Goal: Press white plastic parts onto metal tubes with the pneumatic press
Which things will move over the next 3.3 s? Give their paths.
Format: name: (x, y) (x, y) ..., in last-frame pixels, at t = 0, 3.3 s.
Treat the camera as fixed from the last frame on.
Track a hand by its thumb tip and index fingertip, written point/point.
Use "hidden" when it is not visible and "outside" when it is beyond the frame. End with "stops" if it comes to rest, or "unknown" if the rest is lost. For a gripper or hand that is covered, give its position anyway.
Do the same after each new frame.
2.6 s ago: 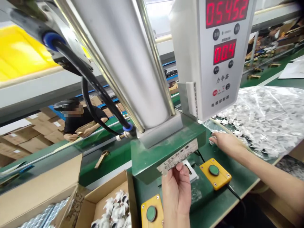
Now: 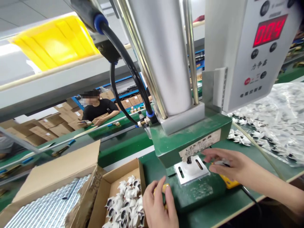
left hand: (167, 189)/(164, 179) (178, 165)/(185, 161)
right hand: (209, 164)/(203, 154) (227, 139)/(224, 139)

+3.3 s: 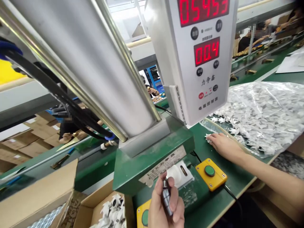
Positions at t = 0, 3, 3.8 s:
bunch of short metal tubes: (167, 199) hidden (161, 206)

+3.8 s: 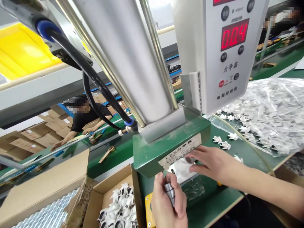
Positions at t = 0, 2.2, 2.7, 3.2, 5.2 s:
bunch of short metal tubes: (170, 193) hidden hidden (173, 182) hidden
white plastic fan wheel: (187, 163) (180, 163) (180, 155) hidden hidden
white plastic fan wheel: hidden hidden hidden (221, 139) (178, 165)
right hand: (192, 165)/(187, 158) (216, 163)/(211, 157) (174, 163)/(174, 157) (211, 144)/(213, 151) (221, 173)/(215, 166)

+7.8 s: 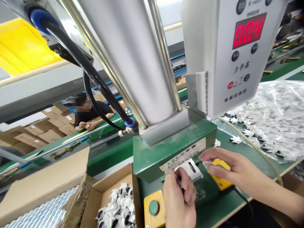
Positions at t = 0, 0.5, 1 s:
bunch of short metal tubes: (180, 184) (169, 214) (173, 211)
white plastic fan wheel: (208, 165) (188, 169) (190, 168)
left hand: (173, 161)/(184, 175) (166, 185)/(172, 187) (168, 187)/(172, 184)
right hand: (209, 165)/(203, 160) (181, 172)/(180, 167) (185, 170)/(182, 171)

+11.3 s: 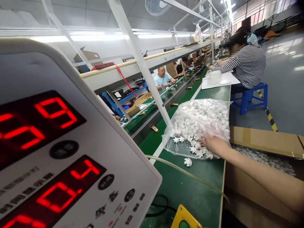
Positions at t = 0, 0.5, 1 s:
handful of white plastic fan wheels: (200, 141) (205, 131) (201, 130)
right hand: (199, 140)/(199, 131) (202, 127)/(201, 124) (200, 133)/(200, 129)

